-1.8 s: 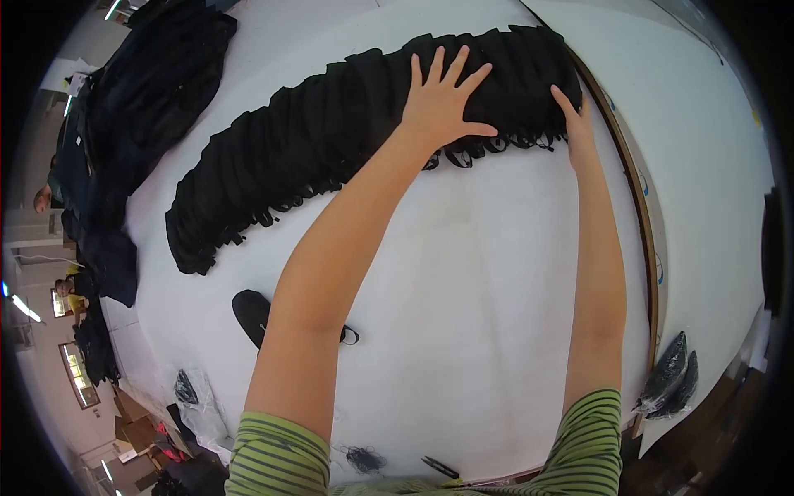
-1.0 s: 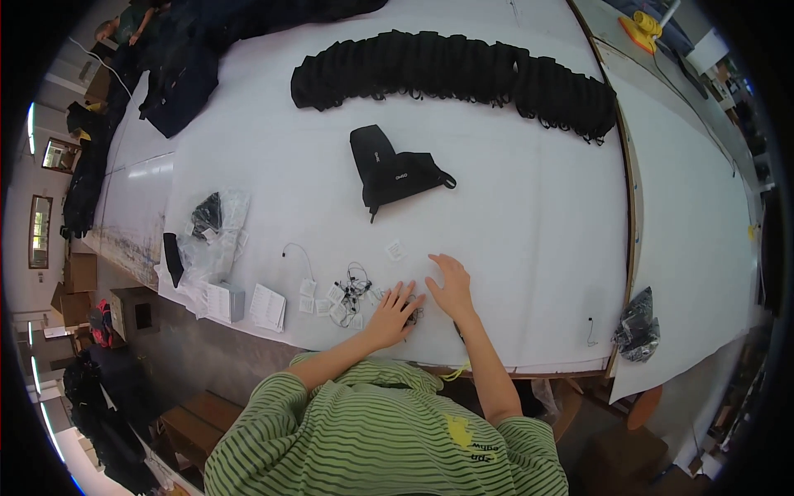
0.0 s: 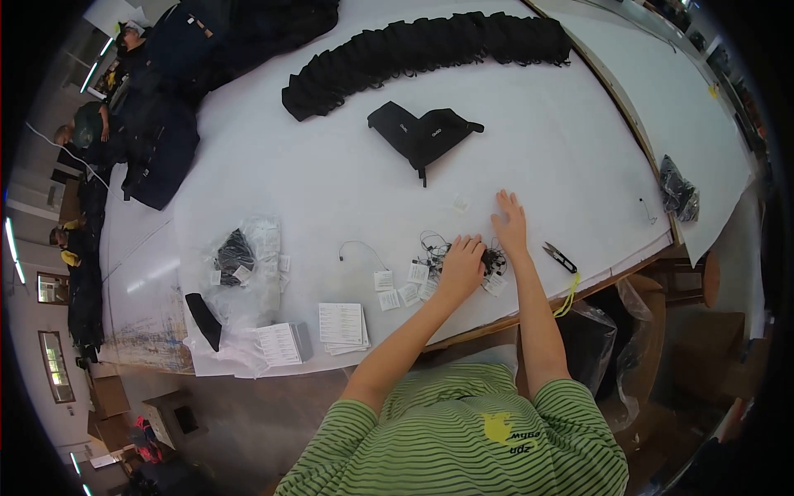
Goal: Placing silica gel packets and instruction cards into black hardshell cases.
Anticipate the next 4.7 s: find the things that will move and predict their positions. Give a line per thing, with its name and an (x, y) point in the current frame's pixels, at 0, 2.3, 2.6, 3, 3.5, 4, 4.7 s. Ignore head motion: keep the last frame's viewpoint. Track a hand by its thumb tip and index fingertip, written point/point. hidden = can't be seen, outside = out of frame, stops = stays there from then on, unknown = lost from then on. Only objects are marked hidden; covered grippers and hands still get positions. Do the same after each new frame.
bunch of black fabric pouches: hidden (537, 318) (543, 325) (606, 337) (634, 196) (385, 171) (405, 177)
left hand: (479, 262)/(484, 246) (517, 363)/(517, 354) (520, 361)/(519, 353) (518, 352)/(521, 345) (495, 377)/(500, 369) (424, 364)/(428, 358) (413, 357)/(416, 357)
right hand: (492, 218)/(497, 193) (538, 318)/(548, 318) (538, 326)/(544, 328) (591, 355)/(601, 352) (629, 240)/(647, 211) (398, 189)/(383, 134) (539, 340)/(558, 335)

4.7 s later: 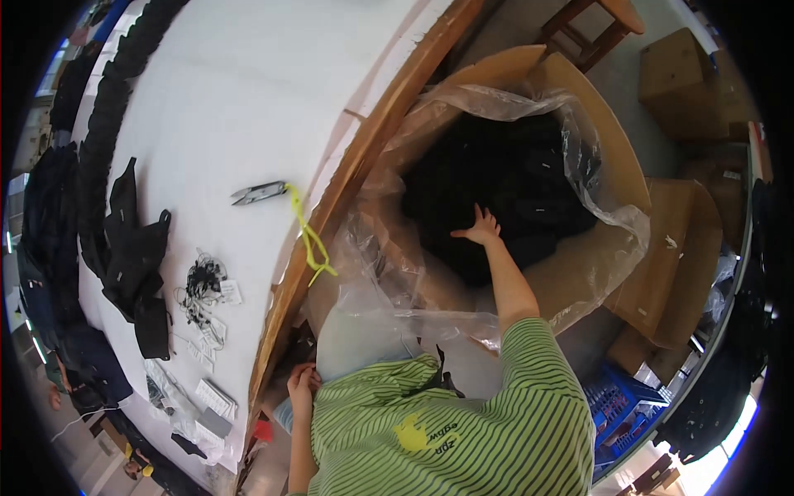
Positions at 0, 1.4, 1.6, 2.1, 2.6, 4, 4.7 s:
black fabric pouch: (119, 236) (119, 236) (119, 236) (119, 236) (119, 236) (113, 237) (110, 250)
bunch of black fabric pouches: hidden (436, 242) (449, 229) (497, 199) outside (159, 275) (159, 275)
left hand: (308, 369)/(314, 365) (273, 386)/(276, 395) (295, 377)/(301, 386) (314, 357)/(319, 352) (316, 340)/(324, 335) (132, 249)/(117, 253) (129, 262)/(118, 261)
right hand: (453, 230)/(479, 201) (424, 215)/(427, 219) (446, 203)/(447, 208) (503, 166)/(507, 168) unknown

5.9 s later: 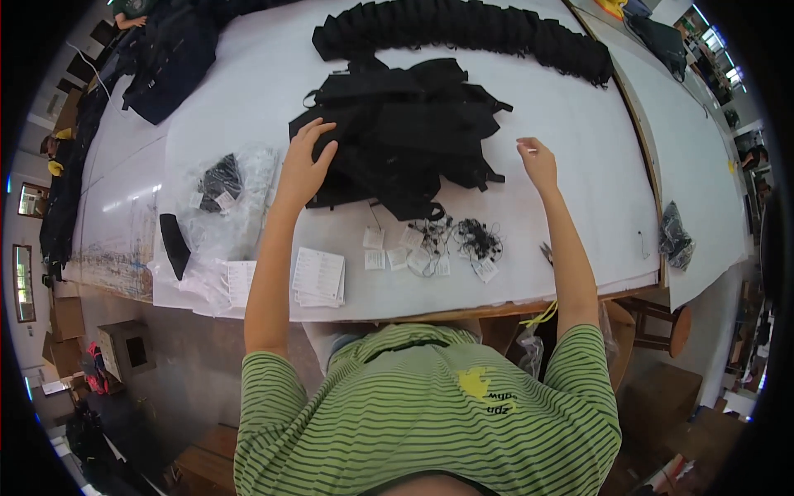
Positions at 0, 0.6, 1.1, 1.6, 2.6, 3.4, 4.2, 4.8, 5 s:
bundle of black tag strings: hidden hidden hidden hidden (227, 169) (182, 168) (358, 256) (396, 267) (393, 270)
left hand: (334, 147)/(334, 128) (329, 271)/(333, 266) (324, 270)/(329, 264) (196, 185)/(199, 183) (222, 172)/(227, 158) (175, 164)/(172, 162) (329, 248)/(330, 225) (376, 266)/(372, 261) (375, 266)/(372, 261)
right hand: (520, 148)/(519, 146) (448, 236)/(463, 211) (475, 236)/(476, 230) (481, 246)/(479, 226) (469, 250)/(464, 243) (460, 250)/(454, 242) (346, 282)/(347, 230) (377, 268)/(394, 268) (378, 271)/(392, 267)

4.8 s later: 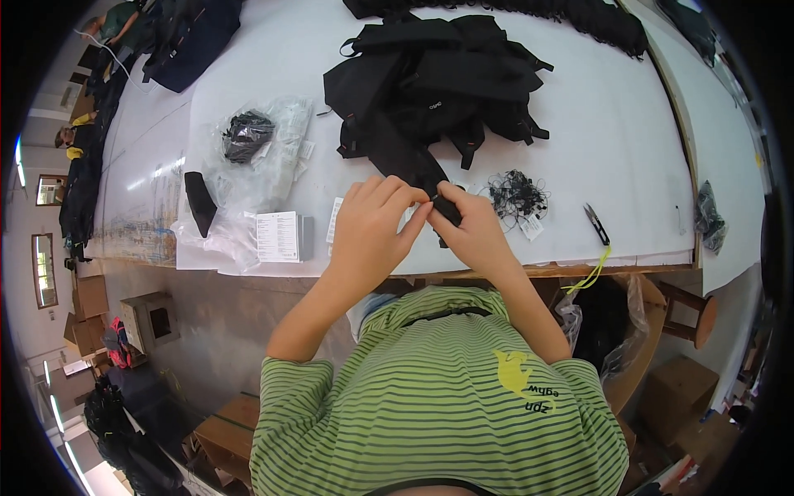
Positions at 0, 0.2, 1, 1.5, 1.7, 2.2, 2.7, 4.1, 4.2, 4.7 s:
bundle of black tag strings: (445, 211) (441, 214) (422, 228) (393, 257) (403, 270) (429, 238) (409, 253) (527, 226) (559, 216) (515, 199)
left hand: (424, 208)/(420, 201) (422, 209)/(419, 203) (401, 221)/(393, 218) (374, 236)/(374, 234) (381, 237)/(377, 235) (352, 264)/(349, 262) (371, 276)/(374, 271) (455, 246)/(456, 227) (441, 248)/(443, 231) (362, 229)/(362, 221)
right hand: (424, 212)/(442, 214) (424, 216)/(439, 213) (410, 215)/(418, 232) (390, 274)/(401, 271) (389, 286)/(404, 290) (419, 237)/(430, 256) (400, 268)/(412, 271) (536, 224)/(532, 231) (565, 217)/(561, 223) (514, 222)/(510, 211)

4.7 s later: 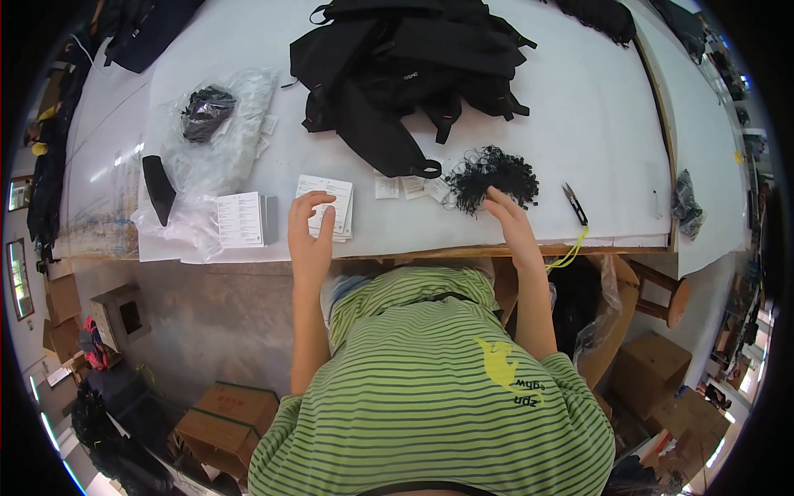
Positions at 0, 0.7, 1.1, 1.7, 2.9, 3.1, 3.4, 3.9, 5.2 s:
handful of white silica gel packets: hidden hidden hidden (211, 174) (284, 156) (377, 185) (398, 192) (382, 195) (382, 195)
black and white instruction card: (328, 201) (328, 201) (328, 201) (328, 201) (328, 201) (328, 201) (328, 201) (329, 202) (406, 219)
single black tag string: hidden hidden hidden hidden hidden hidden hidden (459, 166) (443, 207)
left hand: (332, 209)/(331, 201) (201, 162)/(202, 159) (227, 154)/(206, 136) (224, 184)/(213, 167) (293, 150)/(284, 148) (388, 187)/(378, 180) (402, 195)/(398, 172) (327, 199)/(298, 181) (434, 234)/(385, 177)
right hand: (492, 200)/(488, 189) (494, 216)/(481, 206) (504, 220)/(493, 209) (513, 216)/(503, 208) (472, 205)/(459, 202) (472, 206)/(460, 202) (476, 199)/(468, 192) (458, 161)/(463, 159) (447, 212)/(454, 206)

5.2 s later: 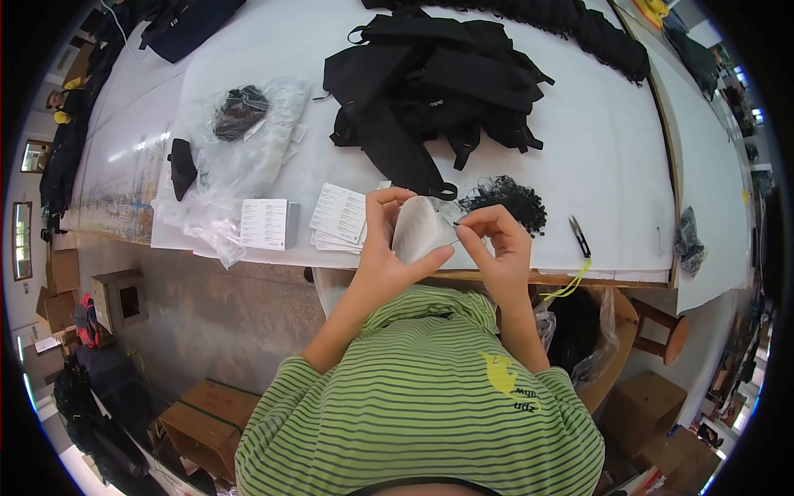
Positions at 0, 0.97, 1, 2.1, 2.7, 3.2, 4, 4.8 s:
black and white instruction card: (422, 231) (423, 267) (424, 269) (468, 234) (468, 241) (472, 247) (465, 254) (478, 224)
single black tag string: (455, 224) (447, 244) (447, 243) (474, 245) (477, 232) (463, 241) (460, 241) (479, 238)
left hand: (446, 247)/(406, 192) (422, 239)/(429, 226) (420, 238)/(429, 228) (428, 199)/(426, 186) (450, 255)/(456, 240) (458, 252)/(459, 239) (459, 239)/(457, 238) (431, 191)/(433, 181)
right hand: (459, 229)/(466, 224) (445, 250)/(451, 241) (445, 251)/(451, 242) (480, 224)/(476, 231) (483, 228)/(477, 227) (464, 245)/(464, 231) (468, 244)/(467, 245) (480, 237)/(478, 237)

